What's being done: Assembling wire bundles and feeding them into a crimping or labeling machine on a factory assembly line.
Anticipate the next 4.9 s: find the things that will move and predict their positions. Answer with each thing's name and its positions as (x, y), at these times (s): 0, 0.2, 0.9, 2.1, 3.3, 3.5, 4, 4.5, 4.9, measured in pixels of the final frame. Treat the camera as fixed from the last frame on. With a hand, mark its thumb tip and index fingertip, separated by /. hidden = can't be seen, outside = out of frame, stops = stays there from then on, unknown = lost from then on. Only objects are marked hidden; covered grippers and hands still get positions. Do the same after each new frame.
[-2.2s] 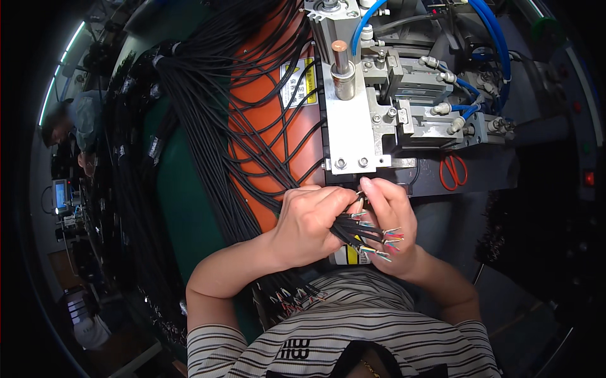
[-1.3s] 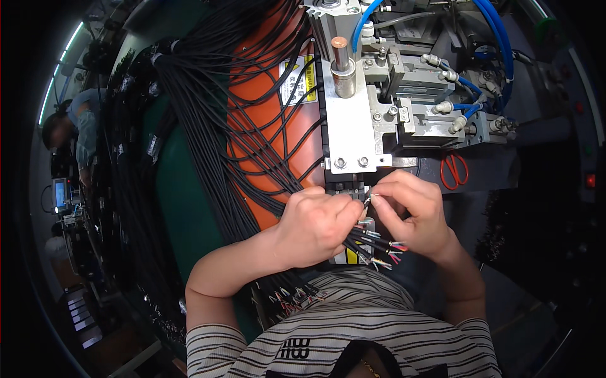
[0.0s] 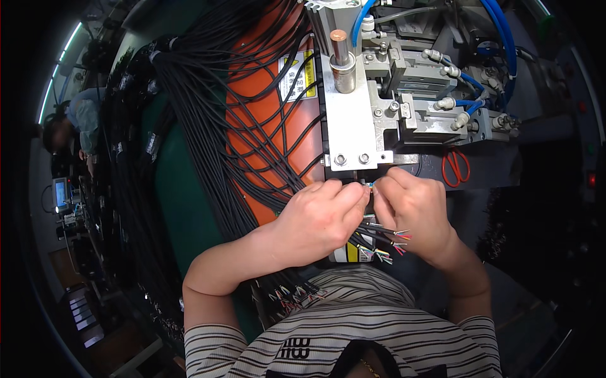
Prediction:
bunch of black cables with colored wire ends: (361, 233) (362, 233) (298, 240) (346, 228) (354, 233) (350, 233) (365, 235) (360, 232) (322, 214)
left hand: (348, 221)/(367, 188) (349, 220)/(368, 188) (297, 216)/(318, 190) (358, 222)/(359, 199) (350, 223)/(358, 190) (346, 227)/(358, 186) (348, 217)/(368, 188) (347, 213)/(364, 187) (317, 204)/(327, 179)
right hand: (382, 192)/(382, 189) (380, 189)/(383, 189) (387, 188)/(388, 186) (367, 207)/(365, 183) (376, 193)/(381, 194) (377, 193)/(381, 193) (380, 194)/(381, 189) (378, 186)/(380, 184) (382, 199)/(379, 187)

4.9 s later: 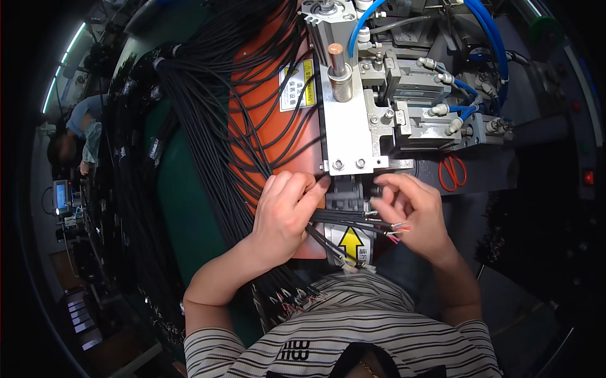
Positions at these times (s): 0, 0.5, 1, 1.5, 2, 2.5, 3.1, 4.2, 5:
bunch of black cables with colored wire ends: (322, 218) (339, 228) (343, 230) (338, 225) (343, 206) (350, 236) (365, 239) (330, 231) (341, 232)
left hand: (317, 208)/(327, 183) (351, 219)/(356, 198) (354, 215)/(351, 205) (358, 216)/(356, 205) (354, 219)/(351, 216) (345, 228)/(358, 191) (348, 219)/(368, 193) (347, 206)/(351, 190) (351, 207)/(351, 198)
right hand: (380, 203)/(377, 191) (380, 199)/(372, 195) (361, 209)/(360, 181) (375, 201)/(361, 191) (373, 201)/(365, 194) (376, 199)/(379, 197) (377, 193)/(380, 190) (374, 198)/(368, 187) (378, 197)/(369, 185)

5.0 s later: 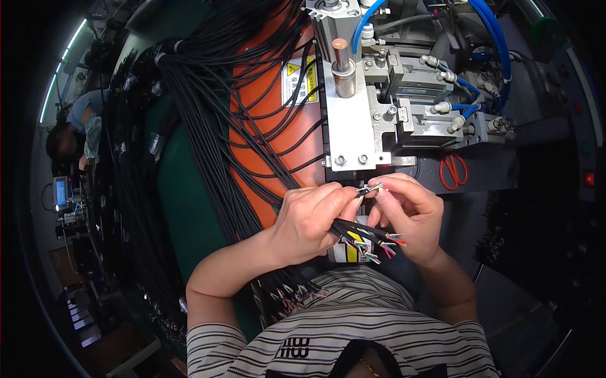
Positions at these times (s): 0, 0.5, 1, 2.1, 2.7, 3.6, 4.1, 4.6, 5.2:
bunch of black cables with colored wire ends: (343, 229) (349, 235) (350, 233) (362, 234) (355, 227) (336, 222) (341, 227) (335, 218) (354, 240)
left hand: (352, 204)/(353, 195) (357, 217)/(349, 206) (354, 214)/(350, 203) (346, 218)/(367, 191) (338, 215)/(358, 191) (351, 209)/(359, 188) (367, 218)/(356, 201) (360, 207)/(359, 198) (350, 221)/(361, 198)
right hand: (379, 194)/(371, 182) (368, 203)/(362, 193) (372, 197)/(367, 188) (377, 190)/(378, 186) (377, 189)/(378, 185) (385, 186)/(376, 181) (365, 212)/(365, 182) (379, 198)/(365, 187) (375, 197)/(377, 193)

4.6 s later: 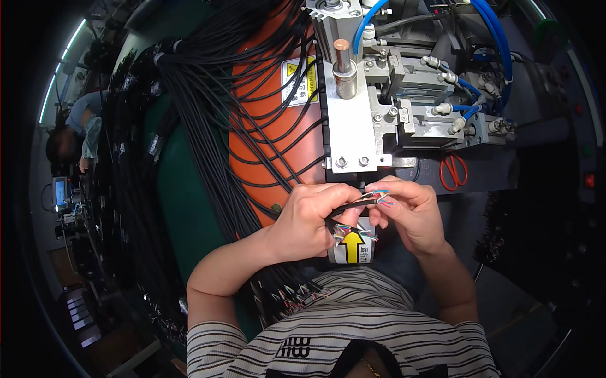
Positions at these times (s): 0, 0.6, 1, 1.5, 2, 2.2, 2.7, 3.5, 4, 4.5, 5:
bunch of black cables with colored wire ends: (335, 220) (354, 241) (346, 239) (352, 242) (357, 243) (358, 239) (328, 242) (351, 246) (339, 233) (327, 220) (352, 245)
left hand: (360, 209)/(359, 200) (350, 223)/(361, 200) (342, 224)/(361, 188) (346, 220)/(364, 192) (348, 220)/(364, 194) (348, 217)/(366, 192) (320, 217)/(344, 193) (353, 223)/(363, 197) (355, 210)/(355, 203) (356, 208)/(356, 209) (351, 221)/(356, 201)
right hand: (379, 200)/(365, 189) (375, 198)/(377, 195) (377, 196)/(380, 193) (377, 194)/(379, 190) (379, 194)/(379, 188) (380, 194)/(380, 185) (376, 194)/(378, 189) (386, 190)/(374, 189) (367, 208)/(367, 181) (376, 201)/(364, 188) (379, 197)/(380, 196)

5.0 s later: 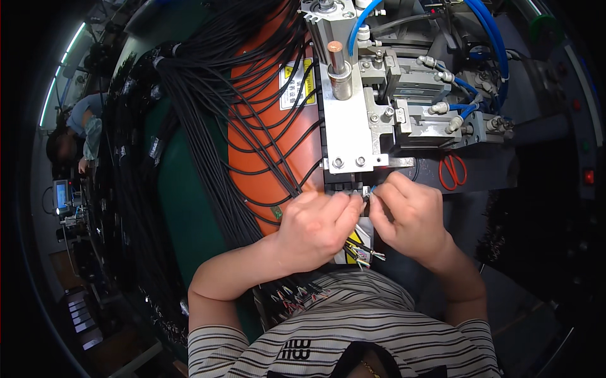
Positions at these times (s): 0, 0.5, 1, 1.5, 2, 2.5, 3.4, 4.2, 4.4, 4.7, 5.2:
bunch of black cables with colored wire ends: (351, 245) (346, 245) (358, 248) (318, 237) (319, 224) (324, 220) (327, 227) (342, 241) (343, 239) (342, 243) (345, 246)
left hand: (351, 222)/(355, 202) (343, 219)/(359, 194) (350, 219)/(358, 195) (318, 212)/(339, 190) (334, 214)/(331, 198) (349, 213)/(355, 195) (355, 207)/(358, 201) (351, 210)/(347, 207) (356, 214)/(348, 213) (346, 215)/(353, 193) (345, 218)/(362, 192)
right hand: (377, 197)/(379, 196) (374, 196)/(377, 194) (378, 193)/(380, 189) (373, 190)/(376, 188) (352, 223)/(348, 205) (371, 200)/(362, 192) (378, 195)/(370, 187) (371, 200)/(368, 194) (370, 201)/(370, 196) (375, 198)/(377, 196) (376, 192)/(377, 188)

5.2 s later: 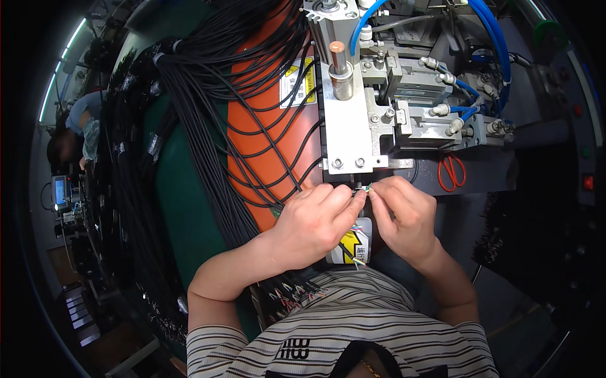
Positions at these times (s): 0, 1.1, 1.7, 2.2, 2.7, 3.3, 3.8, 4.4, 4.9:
bunch of black cables with colored wire ends: (343, 246) (349, 246) (343, 241) (323, 231) (333, 238) (332, 236) (323, 228) (345, 246) (353, 251)
left hand: (343, 217)/(361, 192) (350, 212)/(359, 191) (337, 213)/(354, 194) (327, 205)/(330, 188) (351, 210)/(353, 199) (350, 208)/(348, 207) (352, 212)/(345, 215) (344, 221)/(356, 190) (349, 217)/(358, 193)
right hand: (375, 192)/(376, 188) (374, 191)/(376, 186) (371, 191)/(375, 188) (352, 233)/(343, 218) (373, 199)/(365, 190) (356, 212)/(356, 185) (367, 201)/(357, 192) (375, 196)/(379, 196) (375, 193)/(378, 192)

